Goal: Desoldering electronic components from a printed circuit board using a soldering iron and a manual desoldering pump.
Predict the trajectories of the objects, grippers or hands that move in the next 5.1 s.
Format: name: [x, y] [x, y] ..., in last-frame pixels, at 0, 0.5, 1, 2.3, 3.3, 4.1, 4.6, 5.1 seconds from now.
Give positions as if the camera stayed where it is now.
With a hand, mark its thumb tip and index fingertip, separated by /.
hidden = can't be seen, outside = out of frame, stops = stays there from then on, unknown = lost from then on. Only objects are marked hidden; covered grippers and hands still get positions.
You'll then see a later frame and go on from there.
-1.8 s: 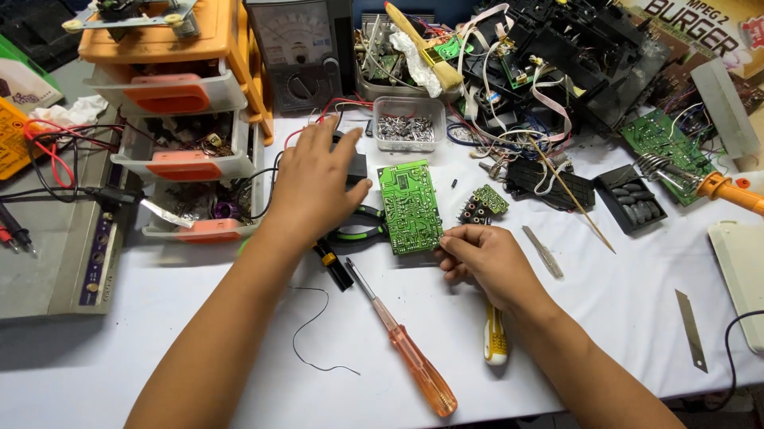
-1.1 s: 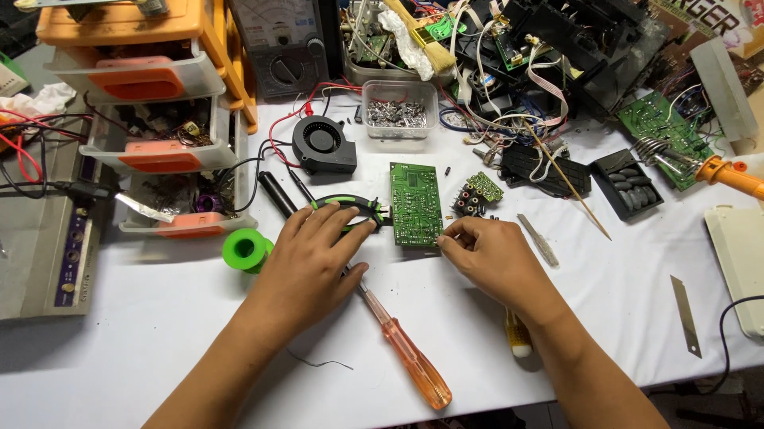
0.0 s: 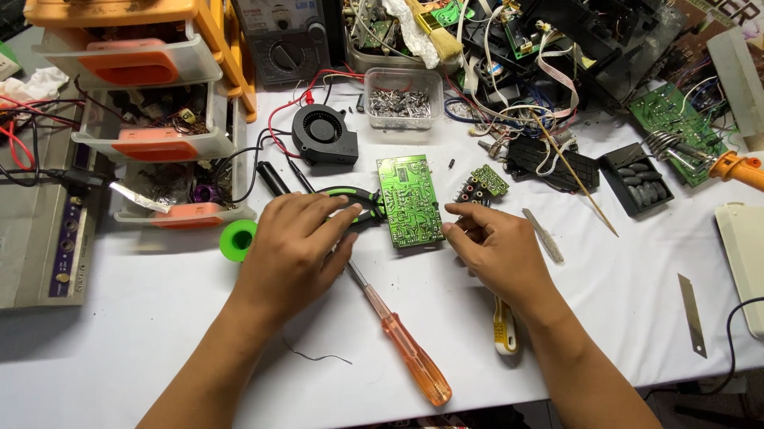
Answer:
black and yellow desoldering pump: [296, 212] [296, 212] [296, 212] [300, 234] [350, 137] [371, 188] [379, 197] [386, 195]
orange soldering iron: [733, 168] [733, 168] [733, 168] hidden [608, 236] [573, 214] [560, 221] [558, 221]
left hand: [353, 234]/[360, 210] [300, 219]/[323, 198] [242, 196]/[269, 173] [277, 234]/[294, 243] [357, 174]/[367, 122] [368, 202]/[383, 169] [384, 210]/[394, 182] [391, 214]/[404, 184]
right hand: [451, 232]/[447, 211] [464, 214]/[458, 202] outside/[755, 225] outside/[751, 221] [622, 233]/[610, 223] [574, 206]/[563, 203] [564, 215]/[556, 215] [561, 214]/[554, 216]

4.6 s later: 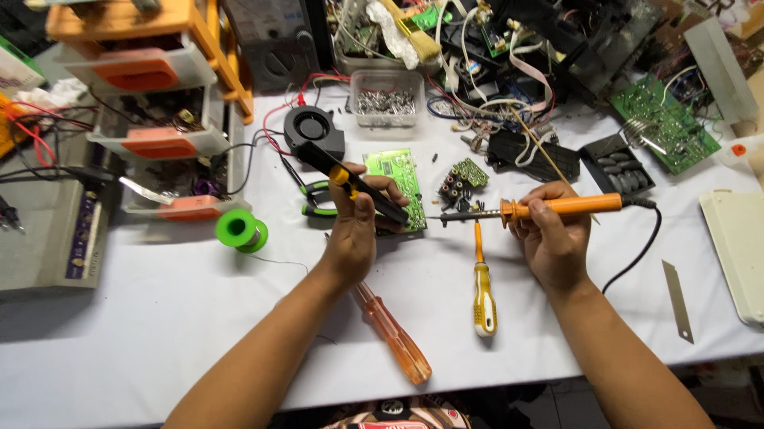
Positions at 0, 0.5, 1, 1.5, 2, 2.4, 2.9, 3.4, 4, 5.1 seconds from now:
orange soldering iron: [535, 209] [534, 209] [532, 214] [531, 222] [532, 223] [536, 221] [528, 223] stops
right hand: [535, 201]/[530, 202] [534, 201]/[528, 204] [530, 206]/[521, 208] [528, 214]/[523, 215] [531, 214]/[529, 217] [536, 212]/[532, 216] [526, 216]/[522, 219] [524, 217]/[519, 219] [521, 214]/[514, 219] [519, 211]/[513, 215]

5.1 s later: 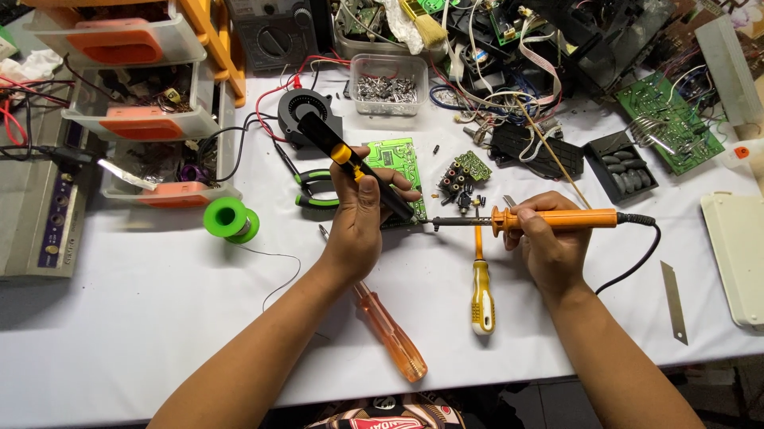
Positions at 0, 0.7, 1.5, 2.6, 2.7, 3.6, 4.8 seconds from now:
black and yellow desoldering pump: [353, 164] [351, 165] [357, 169] [373, 182] [375, 181] [325, 63] [348, 6]
orange soldering iron: [525, 219] [525, 220] [525, 220] [526, 220] [526, 220] [542, 217] [538, 222]
left hand: [364, 180]/[373, 156] [361, 178]/[370, 153] [371, 187]/[378, 159] [393, 199]/[396, 169] [393, 202]/[397, 171] [336, 77]/[345, 41] outside/[362, 7]
right hand: [523, 210]/[516, 213] [524, 210]/[516, 213] [527, 211]/[518, 216] [526, 212]/[517, 215] [525, 210]/[516, 215] [542, 208]/[536, 214] [540, 214]/[530, 218]

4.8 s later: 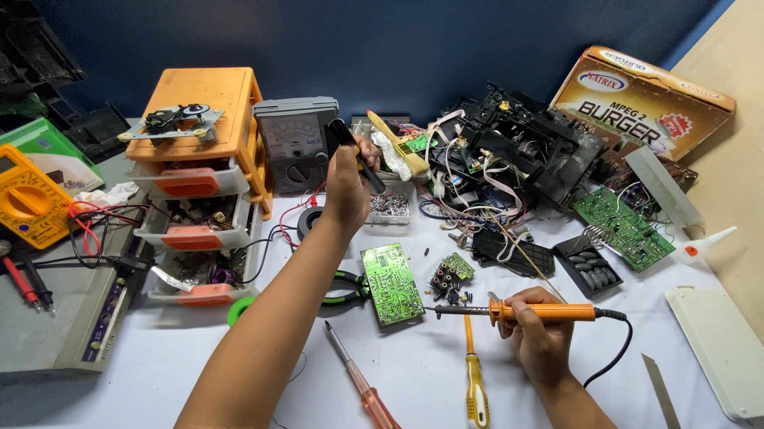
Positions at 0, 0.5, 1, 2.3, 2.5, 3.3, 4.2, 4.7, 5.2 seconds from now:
black and yellow desoldering pump: [356, 155] [351, 155] [347, 238] [360, 261] [360, 261] [357, 267] [352, 122] [364, 145] [360, 144]
left hand: [355, 145]/[365, 155] [363, 156]/[365, 147] [345, 250]/[356, 221] [359, 269]/[372, 254] [354, 263]/[368, 249] [344, 260]/[356, 252] [360, 119]/[368, 109] [329, 115]/[370, 150] [355, 127]/[369, 143]

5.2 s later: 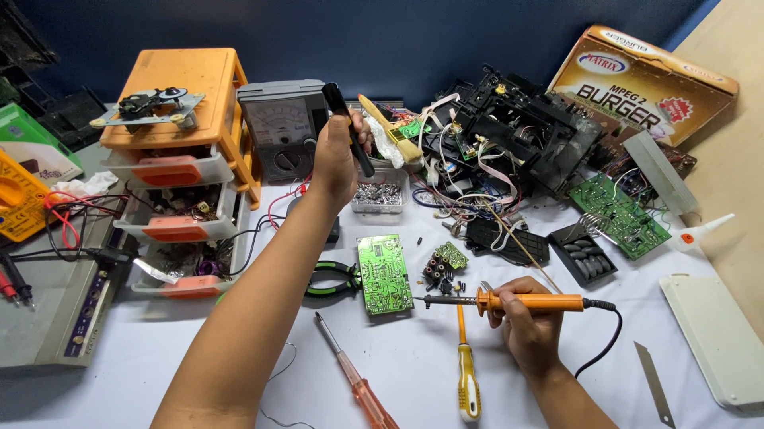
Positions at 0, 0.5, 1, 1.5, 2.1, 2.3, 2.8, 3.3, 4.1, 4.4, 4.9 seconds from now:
black and yellow desoldering pump: [349, 130] [359, 122] [350, 136] [347, 130] [343, 131] [327, 161] [323, 254] [340, 261] stops
orange soldering iron: [504, 302] [505, 303] [504, 302] [504, 302] [503, 302] [504, 300] [508, 285] [507, 297] [495, 306] stops
left hand: [344, 112]/[359, 129] [368, 116]/[372, 126] [325, 100]/[354, 140] [345, 111]/[358, 126] [352, 137]/[348, 106] [338, 166]/[344, 143] [320, 264]/[334, 240] [333, 271]/[351, 250] [334, 262]/[350, 248] stops
right hand: [505, 294]/[499, 298] [507, 294]/[500, 297] [505, 295]/[499, 299] [504, 294]/[499, 298] [504, 294]/[499, 301] [507, 292]/[498, 296] [501, 281]/[503, 282] [502, 284]/[498, 288] [488, 298]/[484, 299] stops

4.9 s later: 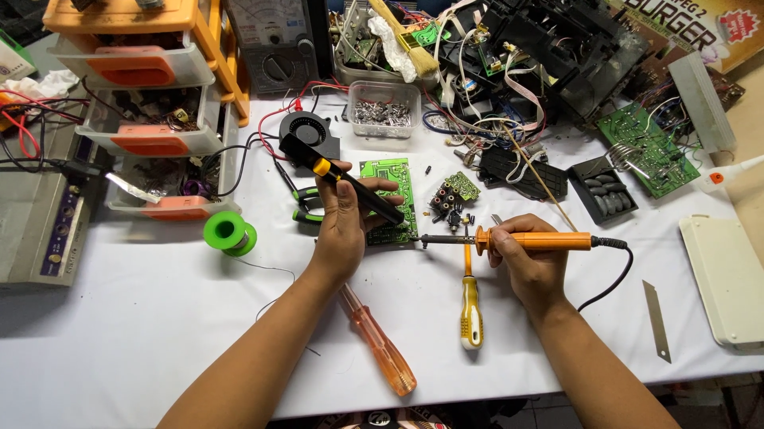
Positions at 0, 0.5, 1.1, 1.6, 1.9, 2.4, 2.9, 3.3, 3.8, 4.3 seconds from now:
black and yellow desoldering pump: [341, 179] [342, 179] [342, 180] [348, 193] [353, 193] [353, 193] [359, 199] [366, 225] [370, 240] [375, 241]
left hand: [338, 185]/[355, 171] [340, 184]/[355, 173] [338, 185]/[355, 174] [358, 199]/[363, 181] [366, 203]/[371, 183] [364, 201]/[371, 182] [376, 211]/[376, 191] [390, 241]/[380, 217] [394, 253]/[384, 226] [396, 253]/[388, 229]

